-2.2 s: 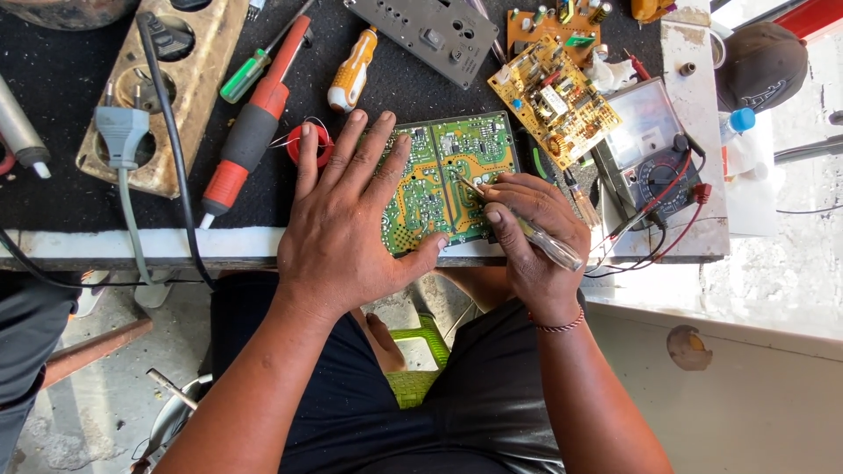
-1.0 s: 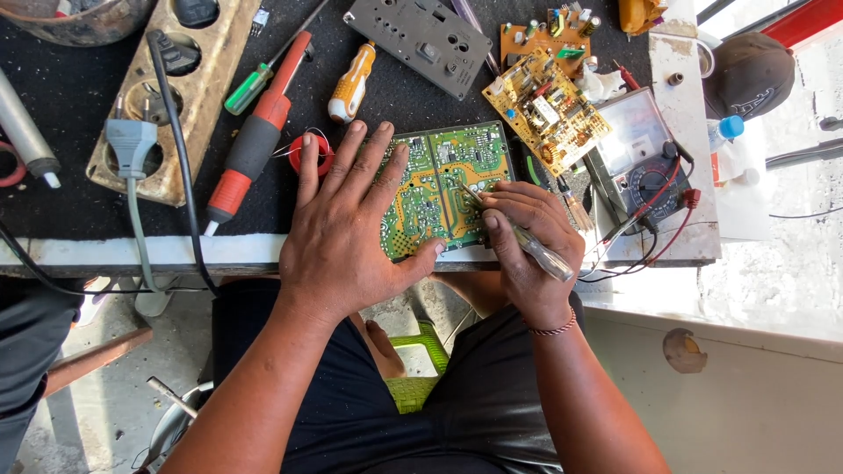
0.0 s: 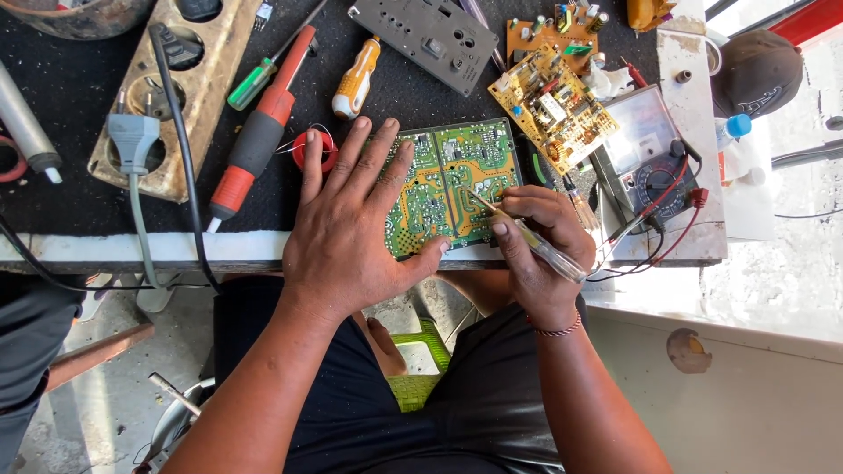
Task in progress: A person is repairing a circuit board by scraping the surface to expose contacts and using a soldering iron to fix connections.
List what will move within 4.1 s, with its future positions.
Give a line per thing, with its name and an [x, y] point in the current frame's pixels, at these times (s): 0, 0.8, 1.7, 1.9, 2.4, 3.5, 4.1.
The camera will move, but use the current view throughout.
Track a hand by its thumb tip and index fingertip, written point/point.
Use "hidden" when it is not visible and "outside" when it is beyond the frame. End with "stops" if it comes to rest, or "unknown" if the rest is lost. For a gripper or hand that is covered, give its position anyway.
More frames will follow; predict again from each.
clear-handled tester screwdriver: [529, 237] [519, 246] [509, 238] [507, 239] [513, 244] [523, 220] [526, 212]
left hand: [441, 241]/[414, 143] [442, 240]/[414, 142] [442, 239]/[414, 141] [443, 239]/[413, 140] [441, 240]/[414, 143] [432, 258]/[388, 177] [391, 269]/[362, 205]
right hand: [498, 220]/[509, 210] [493, 232]/[496, 223] [481, 225]/[485, 213] [478, 227]/[481, 214] [487, 235]/[485, 224] [483, 209]/[497, 191] [478, 205]/[501, 171]

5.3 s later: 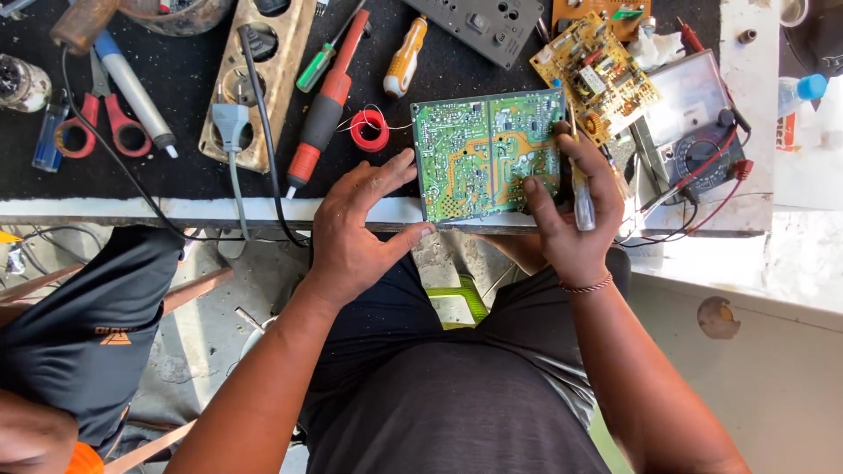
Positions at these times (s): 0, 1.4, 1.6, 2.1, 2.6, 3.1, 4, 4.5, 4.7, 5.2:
green circuit board: [489, 155] [505, 137] [500, 133] [495, 138] [494, 138] [499, 134] [501, 134] [502, 137] stops
clear-handled tester screwdriver: [578, 178] [604, 148] [600, 146] [598, 155] [602, 160] [615, 154] [622, 145] [627, 142] [627, 149] [630, 148]
left hand: [436, 228]/[410, 151] [436, 179]/[422, 126] [437, 173]/[423, 125] [432, 174]/[423, 134] [431, 175]/[420, 134] [454, 178]/[425, 117] stops
right hand: [527, 179]/[562, 139] [553, 147]/[599, 114] [554, 145]/[600, 111] [552, 152]/[595, 117] [548, 160]/[590, 125] [568, 132]/[597, 121] [584, 101]/[608, 108] [576, 108]/[619, 108] [571, 119]/[613, 116] [572, 114]/[617, 112]

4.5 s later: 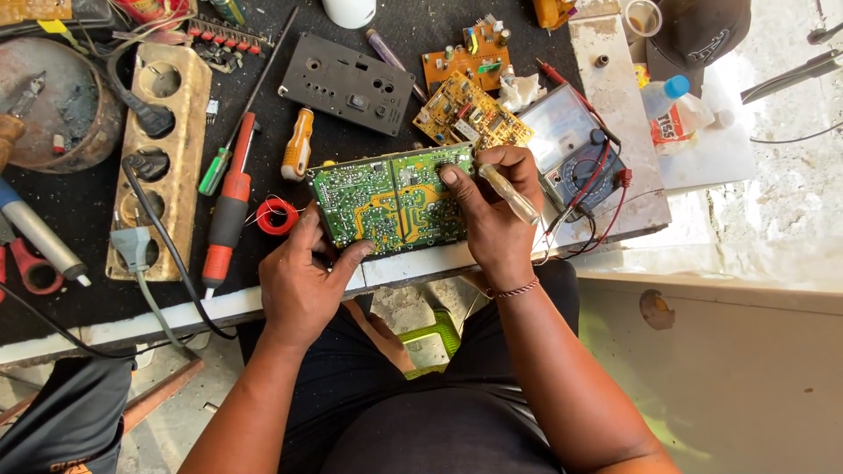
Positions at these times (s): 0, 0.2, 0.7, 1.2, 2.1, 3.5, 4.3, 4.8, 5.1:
clear-handled tester screwdriver: [501, 186] [502, 192] [504, 191] [490, 194] [488, 205] stops
left hand: [364, 247]/[316, 196] [364, 247]/[318, 196] [363, 248]/[317, 198] [365, 246]/[318, 196] [364, 243]/[319, 196] [349, 208]/[345, 210] [348, 210]/[342, 212] [344, 215]/[344, 214] [325, 216]/[346, 224]
right hand: [448, 166]/[485, 157] [447, 175]/[484, 165] [446, 172]/[485, 162] [422, 178]/[478, 168] [432, 195]/[479, 180] [444, 203]/[483, 186] stops

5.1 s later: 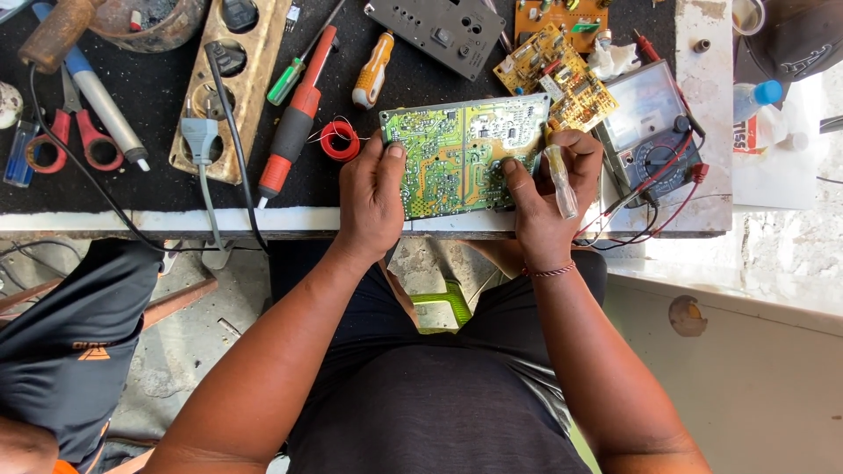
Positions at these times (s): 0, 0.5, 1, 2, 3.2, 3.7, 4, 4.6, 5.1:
left hand: [394, 147]/[410, 160] [394, 142]/[410, 166] [389, 136]/[408, 166] [385, 130]/[402, 168] stops
right hand: [512, 158]/[557, 149] [513, 160]/[560, 150] [512, 160]/[557, 150] [525, 165]/[559, 145] [503, 167]/[547, 140] [513, 168]/[550, 134] stops

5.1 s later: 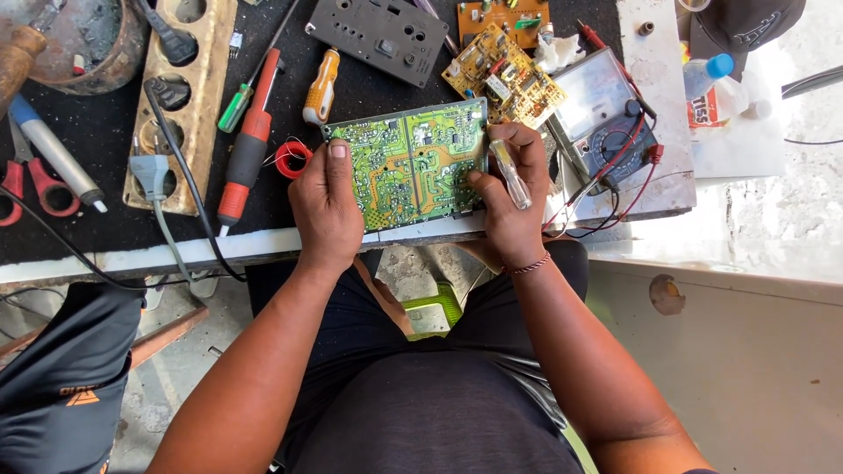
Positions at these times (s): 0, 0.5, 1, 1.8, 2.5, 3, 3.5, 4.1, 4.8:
clear-handled tester screwdriver: [504, 165] [512, 162] [509, 166] [507, 162] [484, 149] [484, 147] [489, 152] stops
left hand: [333, 147]/[357, 181] [333, 143]/[357, 177] [333, 144]/[357, 176] [328, 140]/[355, 173] [322, 138]/[350, 171] [323, 138]/[351, 165] stops
right hand: [471, 168]/[496, 133] [482, 178]/[498, 130] [471, 169]/[495, 132] [468, 163]/[492, 128] [440, 187]/[481, 119] [446, 187]/[481, 119] [455, 184]/[482, 124] [461, 185]/[483, 124] [454, 179]/[482, 124]

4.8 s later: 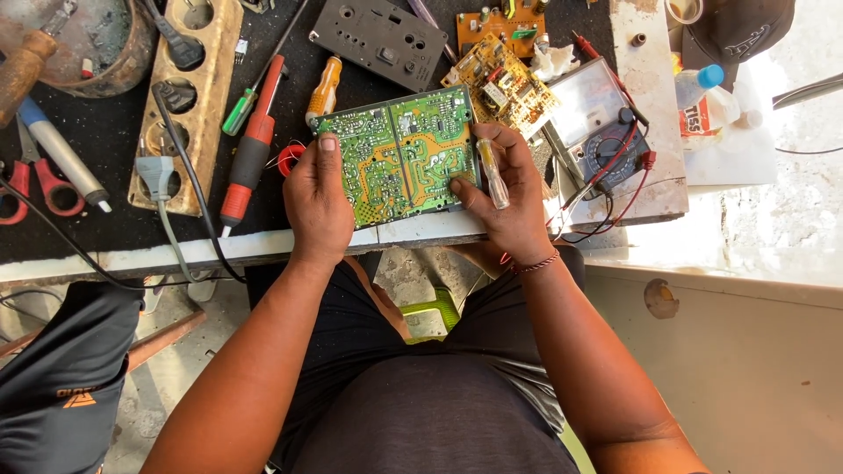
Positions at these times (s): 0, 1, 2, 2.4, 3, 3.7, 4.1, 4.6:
clear-handled tester screwdriver: [489, 161] [489, 161] [506, 203] [460, 208] [449, 212] [443, 217] [451, 214] [450, 212]
left hand: [325, 140]/[349, 166] [382, 158]/[355, 151] [367, 140]/[356, 155] [369, 138]/[356, 152] [368, 136]/[358, 147] stops
right hand: [453, 182]/[480, 129] [453, 181]/[481, 131] [473, 186]/[479, 163] [420, 197]/[430, 185] [419, 203]/[427, 196] [414, 204]/[419, 200] [421, 200]/[428, 198] [421, 198]/[427, 194]

